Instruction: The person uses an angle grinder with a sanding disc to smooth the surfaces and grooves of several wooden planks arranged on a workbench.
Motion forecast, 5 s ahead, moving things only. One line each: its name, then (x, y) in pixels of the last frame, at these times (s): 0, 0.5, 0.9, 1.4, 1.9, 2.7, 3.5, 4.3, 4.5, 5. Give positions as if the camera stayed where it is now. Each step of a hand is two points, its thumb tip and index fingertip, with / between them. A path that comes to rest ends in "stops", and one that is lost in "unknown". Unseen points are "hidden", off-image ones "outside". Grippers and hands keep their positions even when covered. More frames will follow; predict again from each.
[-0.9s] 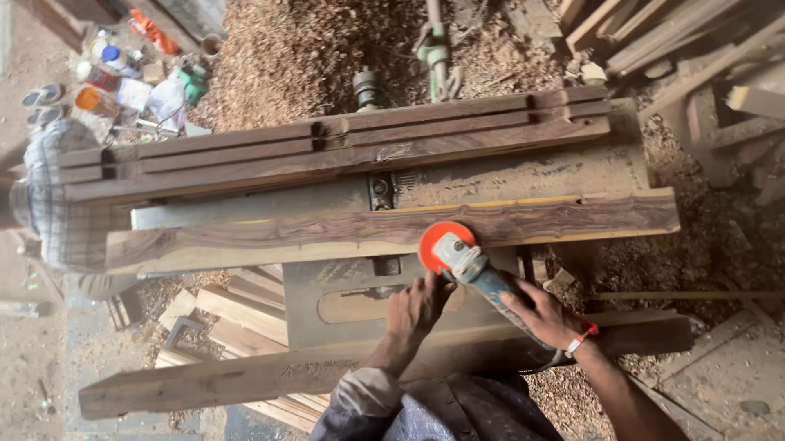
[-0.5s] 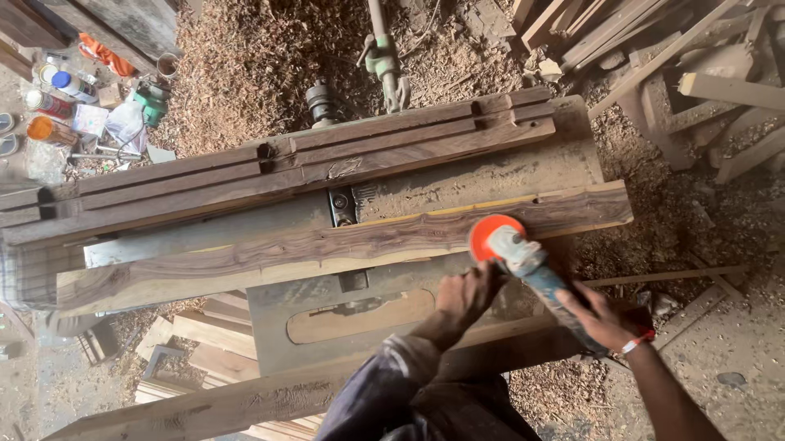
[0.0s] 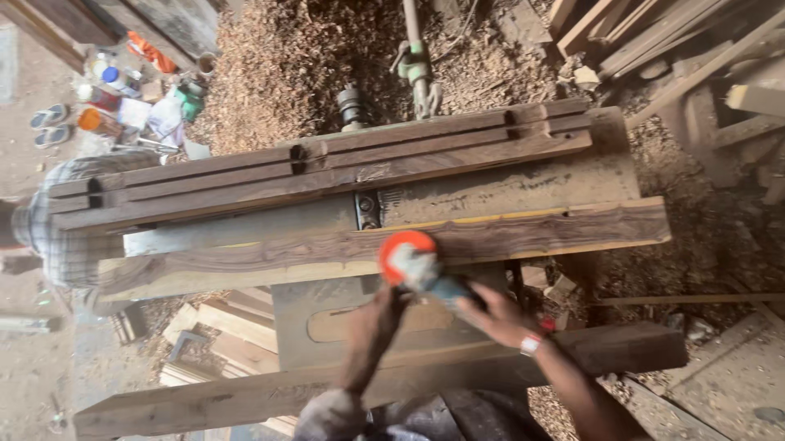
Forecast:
blue angle grinder with orange sanding disc: (426, 272) (409, 264) (509, 249) (494, 260) (431, 242) (609, 225) (522, 265) (562, 254) (596, 251) (696, 237)
left hand: (405, 301)/(396, 291) (392, 289)/(378, 283) (491, 267)/(469, 268) (475, 282)/(454, 278) (417, 265)/(400, 266) (295, 222)/(275, 204) (439, 285)/(427, 260) (530, 290)/(527, 273) (559, 280)/(548, 261) (634, 249)/(635, 231)
right hand: (460, 303)/(462, 284) (445, 289)/(456, 266) (550, 283)/(561, 266) (533, 296)/(524, 288) (455, 282)/(462, 233) (615, 275)/(649, 234) (551, 305)/(558, 264) (581, 301)/(597, 259) (614, 298)/(630, 257) (699, 285)/(741, 253)

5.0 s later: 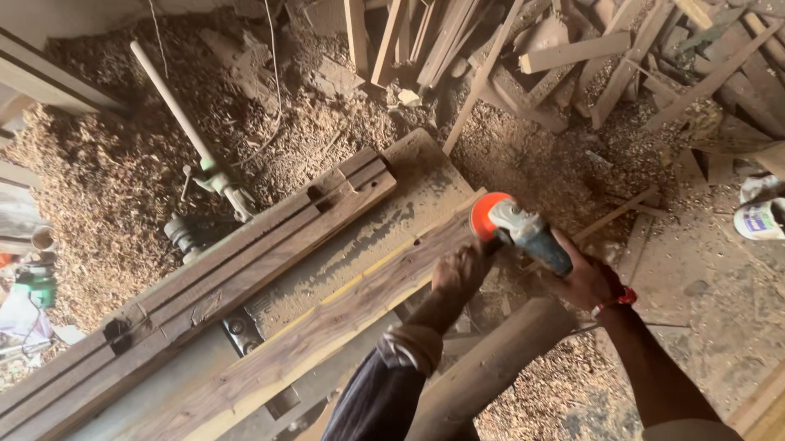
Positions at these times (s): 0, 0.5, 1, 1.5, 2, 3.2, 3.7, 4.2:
blue angle grinder with orange sanding disc: (521, 229) (506, 219) (416, 281) (561, 214) (677, 345) (585, 367) (574, 349) (673, 399)
left hand: (483, 263)/(477, 243) (462, 275)/(470, 242) (404, 332)/(399, 315) (471, 282)/(455, 246) (283, 403)/(240, 357) outside outside outside
right hand: (542, 274)/(559, 227) (527, 259)/(537, 210) (459, 302)/(453, 263) (571, 268)/(591, 224) (634, 341)/(667, 307) (564, 409)/(558, 380) (563, 386)/(537, 376) (645, 431)/(617, 408)

